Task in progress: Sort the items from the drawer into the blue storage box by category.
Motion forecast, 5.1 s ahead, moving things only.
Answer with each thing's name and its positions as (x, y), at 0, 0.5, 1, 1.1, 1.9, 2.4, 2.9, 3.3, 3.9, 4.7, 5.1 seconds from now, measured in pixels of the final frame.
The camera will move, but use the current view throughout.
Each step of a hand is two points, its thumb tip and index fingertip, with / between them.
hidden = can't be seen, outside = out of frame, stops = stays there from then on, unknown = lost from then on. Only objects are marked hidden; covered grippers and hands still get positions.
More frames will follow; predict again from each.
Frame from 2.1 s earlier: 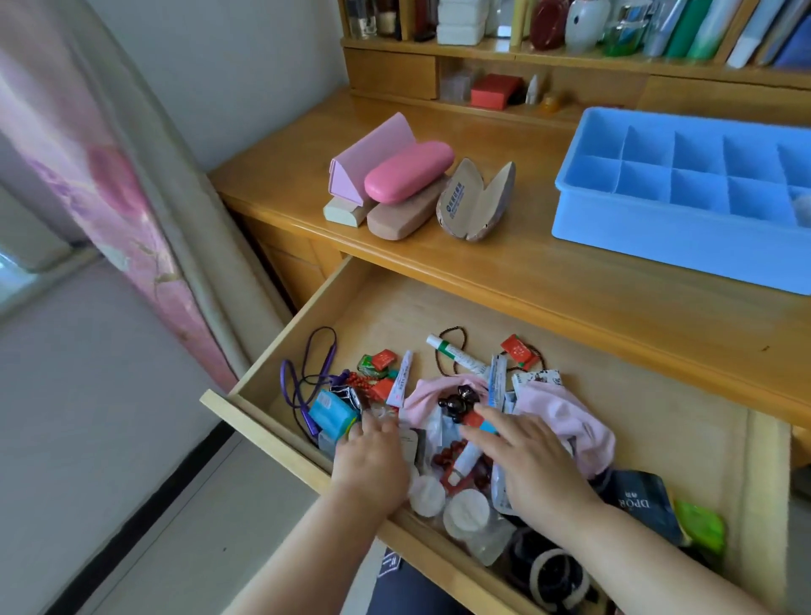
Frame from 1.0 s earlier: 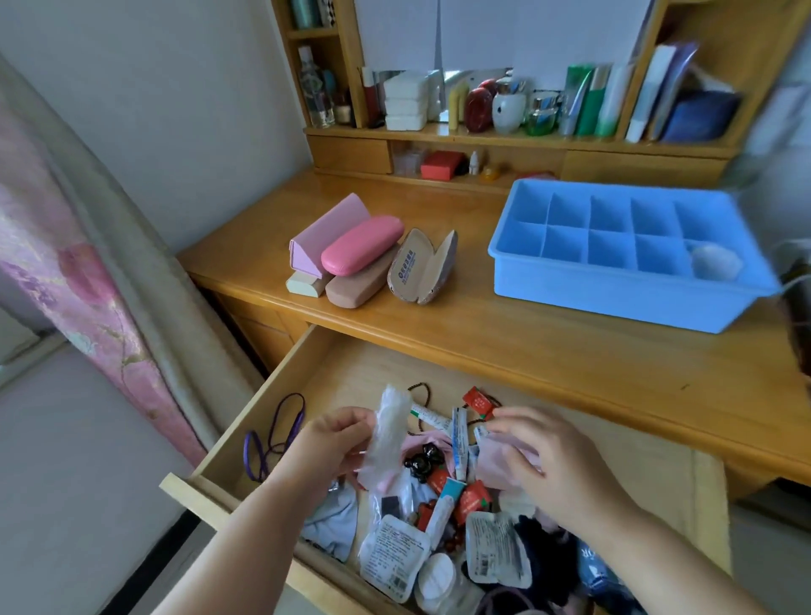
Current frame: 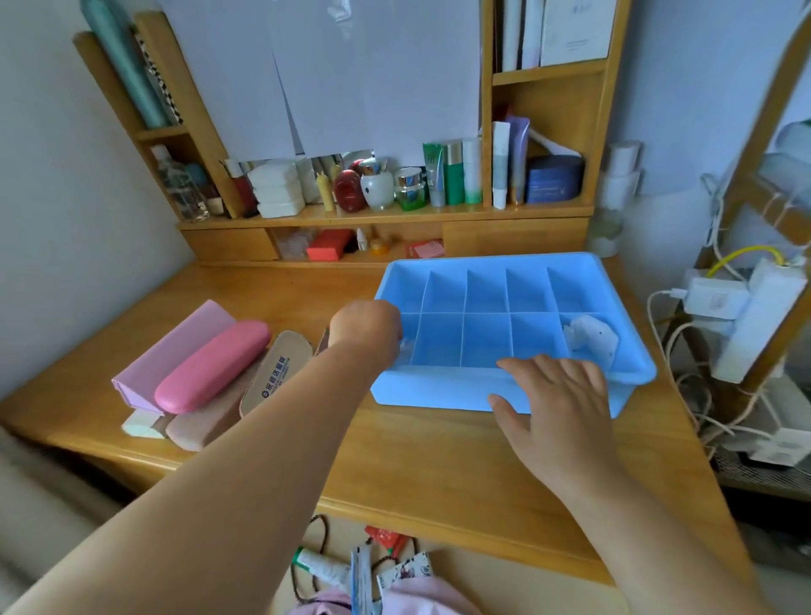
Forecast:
pink cloth: (424, 599) (424, 599) (424, 599) outside outside outside outside outside (444, 609) outside outside
left hand: (382, 332)/(392, 334) (294, 604)/(311, 601) outside/(275, 595) outside outside outside outside outside outside outside outside
right hand: (496, 394)/(506, 369) outside outside outside outside outside outside outside outside outside outside

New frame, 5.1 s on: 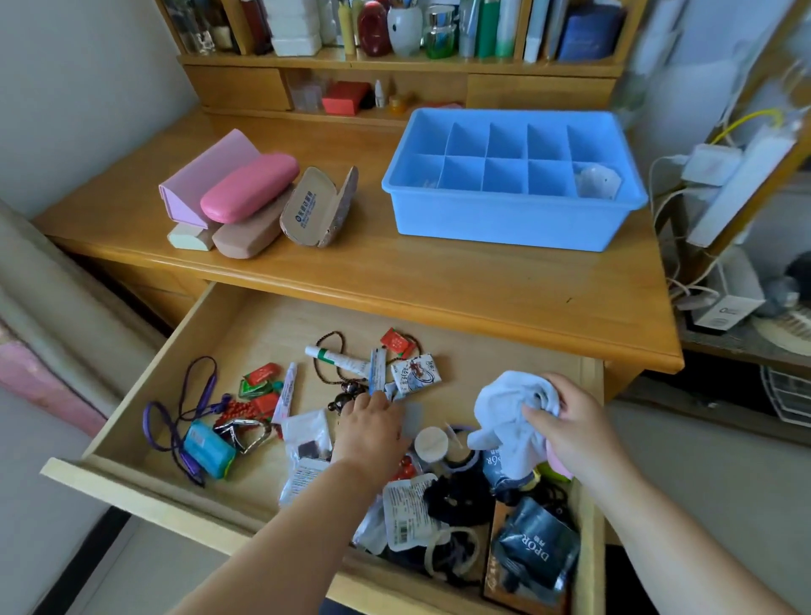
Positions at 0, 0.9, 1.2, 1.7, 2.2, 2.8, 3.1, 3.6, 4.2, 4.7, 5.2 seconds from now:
pink cloth: (558, 460) (532, 440) (536, 440) (550, 437) (571, 422) (557, 427) (551, 430) (539, 434) (408, 360) (260, 157) (324, 199)
grey-blue cloth: (514, 418) (488, 409) (492, 407) (503, 405) (528, 384) (530, 399) (520, 409) (484, 402) (342, 244) (224, 111) (235, 164)
yellow cloth: hidden hidden hidden hidden hidden (436, 449) (427, 446) (420, 373) (366, 326) (202, 99) (278, 189)
dark DPOR spout pouch: (507, 474) (507, 474) (507, 474) (507, 474) (507, 474) (459, 493) (438, 501) (439, 489) stops
white printed sample pouch: (304, 482) (350, 536) (337, 516) stops
black scrunchie: (457, 498) (457, 498) (457, 498) (457, 503) (403, 488) (419, 470) (401, 469) (373, 468) stops
white tube with teal end: hidden (342, 432) (322, 415) (290, 389) stops
left hand: (404, 427)/(398, 414) (365, 541)/(377, 457) (294, 447)/(305, 417) (421, 554)/(452, 479) (403, 470)/(412, 417) (438, 478)/(427, 433) (431, 459)/(402, 451) (404, 382)/(402, 384) (395, 354)/(381, 281) (235, 127)/(200, 77) (294, 252)/(298, 228)
right hand: (525, 410)/(518, 399) (493, 386)/(489, 381) (495, 385)/(492, 378) (508, 379)/(506, 375) (535, 368)/(519, 361) (535, 384)/(523, 376) (526, 395)/(511, 389) (486, 376)/(482, 374) (362, 285)/(341, 318) (364, 229)/(360, 237) (398, 355)/(392, 358)

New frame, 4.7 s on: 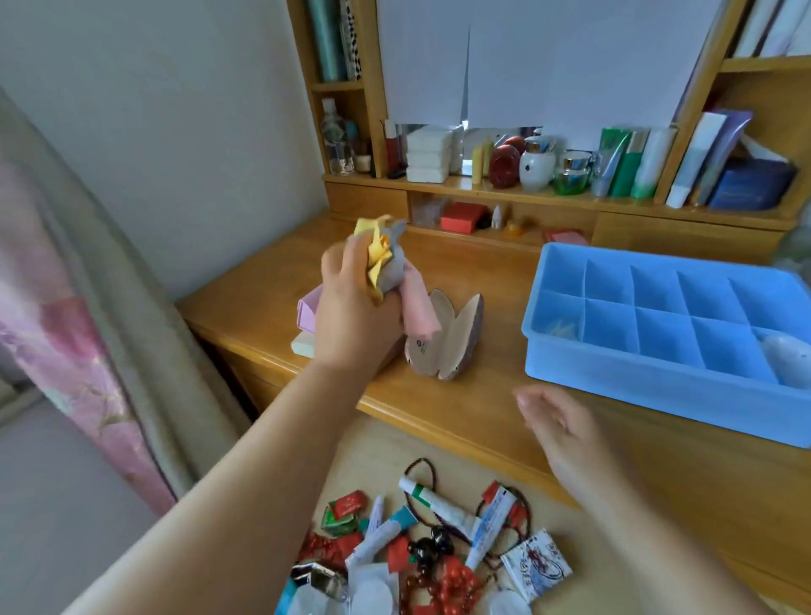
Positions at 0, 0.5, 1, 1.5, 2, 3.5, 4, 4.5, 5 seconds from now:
pink cloth: (417, 304) (451, 328) stops
grey-blue cloth: (392, 260) (374, 288) stops
yellow cloth: (375, 250) (419, 328) stops
brown hinged jewelry box: outside outside outside outside outside outside outside (528, 438) (499, 236)
left hand: (398, 273)/(376, 229) (429, 400)/(438, 375) outside/(419, 582) outside/(445, 580) outside outside/(585, 593) outside/(532, 572) (542, 552)/(575, 552) (472, 270)/(479, 270)
right hand: (523, 400)/(507, 397) (543, 558)/(531, 557) outside outside outside outside outside/(594, 610) (531, 529)/(524, 444) (569, 479)/(572, 445)

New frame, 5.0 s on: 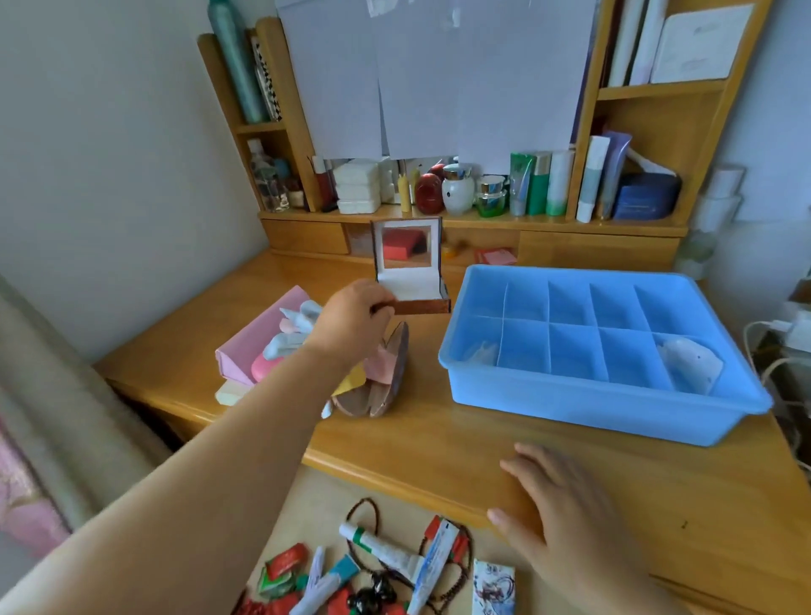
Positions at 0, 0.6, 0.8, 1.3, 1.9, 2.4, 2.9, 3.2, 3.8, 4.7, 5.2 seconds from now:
brown hinged jewelry box: (411, 268) (423, 298) stops
blue divided storage box: (593, 349) (593, 349) (593, 349) (599, 392) (619, 462) stops
dark DPOR spout pouch: outside outside outside outside outside outside outside outside outside (701, 495) (701, 495)
dark DPOR spout pouch: outside outside outside outside outside outside outside outside (673, 459) (658, 495) (658, 495)
left hand: (384, 304)/(394, 303) (400, 298)/(415, 296) (485, 326)/(484, 319) (501, 438)/(508, 424) outside outside outside outside (650, 427)/(627, 427) outside outside
right hand: (487, 512)/(496, 472) (485, 524)/(498, 498) (560, 470)/(557, 442) (724, 494)/(722, 474) outside outside outside outside (779, 469)/(804, 450) (717, 580)/(700, 564) outside

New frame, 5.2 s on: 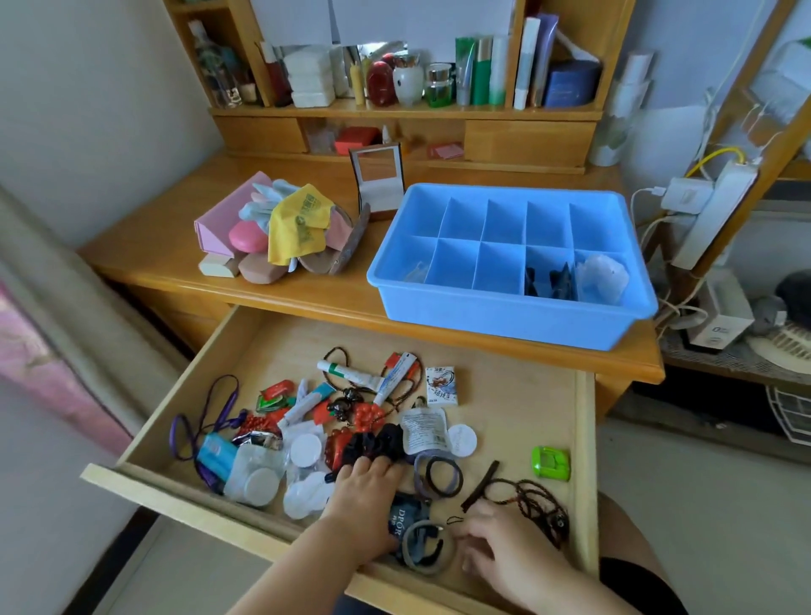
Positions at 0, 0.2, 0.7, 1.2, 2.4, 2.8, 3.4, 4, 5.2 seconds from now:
dark DPOR spout pouch: (405, 520) (413, 518) (466, 413) (576, 211) (549, 272) stops
white printed sample pouch: (424, 430) (424, 430) hidden hidden (419, 429) (439, 465) (475, 465) (494, 475) (506, 295)
white printed sample pouch: (355, 517) (355, 517) (355, 517) (355, 517) (355, 517) (355, 517) (355, 517) (417, 461) (492, 290)
black scrunchie: (374, 445) (374, 445) (374, 445) (374, 445) (374, 445) (374, 445) (367, 479) hidden (411, 459)
left hand: (398, 537)/(403, 459) (397, 516)/(404, 483) (456, 410)/(465, 400) (536, 329)/(536, 283) (312, 461)/(331, 459) (319, 469)/(325, 467) (383, 506)/(364, 504) (412, 469)/(407, 447) (484, 267)/(482, 255)
right hand: (457, 548)/(443, 530) (463, 535)/(450, 525) (471, 418)/(463, 405) (600, 205)/(566, 200) (414, 425)/(437, 414) (424, 463)/(443, 421) (476, 463)/(474, 450) (496, 451)/(480, 449) (498, 257)/(513, 252)

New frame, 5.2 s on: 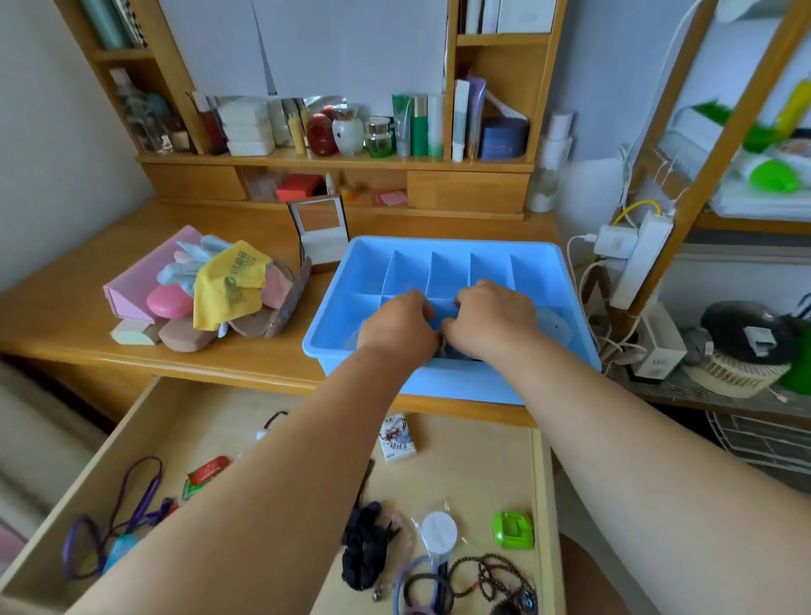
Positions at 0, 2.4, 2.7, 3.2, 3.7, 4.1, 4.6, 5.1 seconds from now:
bunch of hair ties: (426, 593) (384, 235) (362, 283) stops
lavender hair tie: (416, 585) hidden hidden (412, 595) (396, 521) (372, 227) (363, 282) (363, 282)
left hand: (428, 325)/(427, 312) (425, 555)/(426, 575) (308, 606)/(314, 614) (303, 563)/(319, 555) (302, 558)/(316, 554) (280, 538)/(285, 519) (286, 543)/(292, 528) (298, 555)/(310, 548)
right hand: (442, 314)/(458, 306) (400, 232)/(391, 228) (386, 238)/(376, 240) (428, 574)/(423, 569) (404, 501)/(405, 503) (392, 212)/(389, 213) (370, 319)/(365, 328) outside

